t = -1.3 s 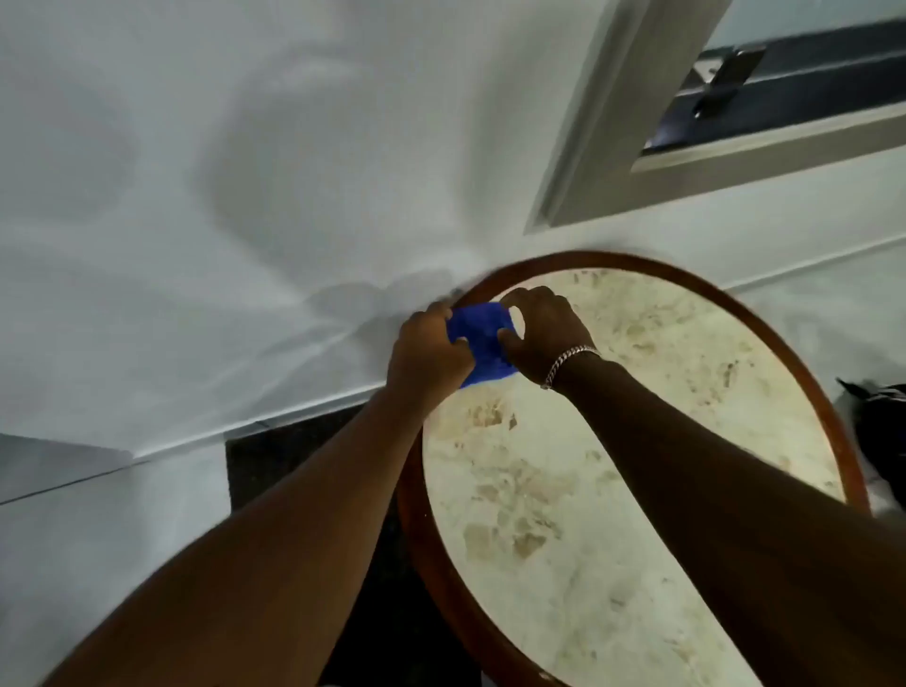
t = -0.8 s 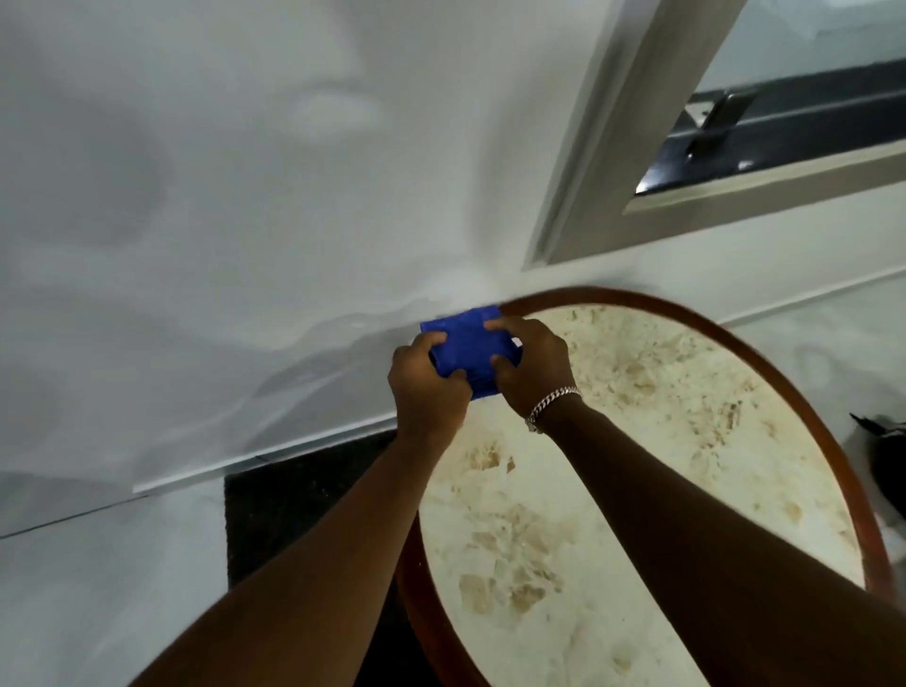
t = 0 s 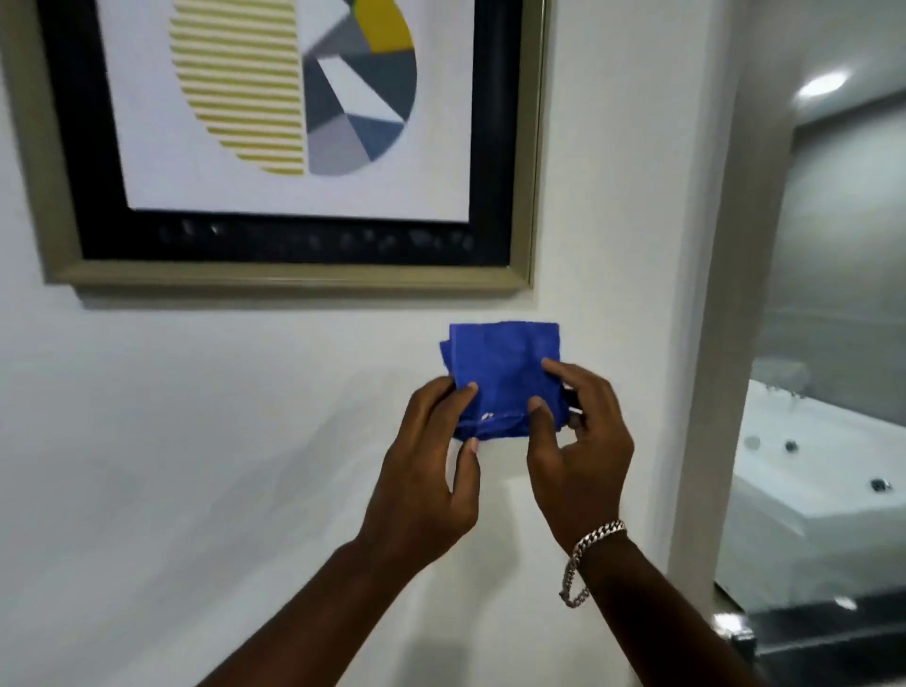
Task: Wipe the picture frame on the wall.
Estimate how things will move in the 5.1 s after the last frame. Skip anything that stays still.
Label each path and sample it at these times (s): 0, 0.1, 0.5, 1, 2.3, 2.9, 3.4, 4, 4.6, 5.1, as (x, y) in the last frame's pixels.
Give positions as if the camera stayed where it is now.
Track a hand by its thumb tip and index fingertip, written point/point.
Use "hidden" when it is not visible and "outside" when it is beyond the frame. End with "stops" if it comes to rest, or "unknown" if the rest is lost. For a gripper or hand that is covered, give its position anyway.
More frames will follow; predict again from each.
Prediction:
folded blue cloth: (504, 378) (492, 306) (464, 262) (447, 263) (404, 269) (371, 272) (353, 256) (293, 263) (231, 269) (199, 255)
left hand: (465, 431)/(461, 374) (438, 351)/(436, 292) (340, 148)/(337, 77) (359, 144)/(340, 36) (334, 145)/(331, 30) (322, 152)/(321, 41) (301, 154)/(313, 46) (253, 138)/(255, 23) (234, 97)/outside (230, 98)/outside
right hand: (535, 393)/(547, 358) (525, 332)/(539, 295) (499, 276)/(500, 239) (414, 275)/(452, 229) (386, 272)/(398, 241) (343, 267)/(355, 243) (323, 260)/(338, 242) (265, 263)/(283, 242) (207, 268)/(224, 248) (165, 258)/(185, 241)

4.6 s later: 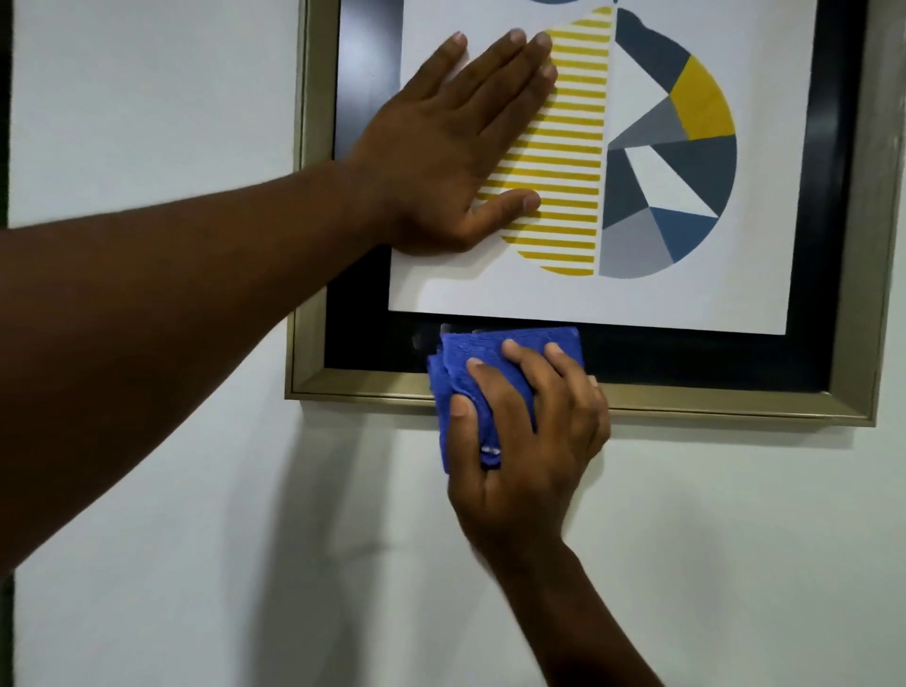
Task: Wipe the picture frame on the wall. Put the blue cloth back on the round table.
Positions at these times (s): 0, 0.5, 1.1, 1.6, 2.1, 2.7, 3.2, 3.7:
folded blue cloth: (505, 391) (469, 373) (416, 376) (428, 374) (574, 393) (610, 395) outside outside
left hand: (534, 190)/(540, 56) (530, 191)/(527, 60) (522, 197)/(515, 70) (521, 198)/(511, 70) (511, 204)/(485, 81) (566, 406)/(543, 334) outside/(701, 665) outside
right hand: (480, 390)/(493, 362) (433, 377)/(445, 352) (382, 374)/(398, 347) (377, 379)/(396, 342) (538, 398)/(555, 357) (622, 416)/(663, 341) outside/(836, 619) outside

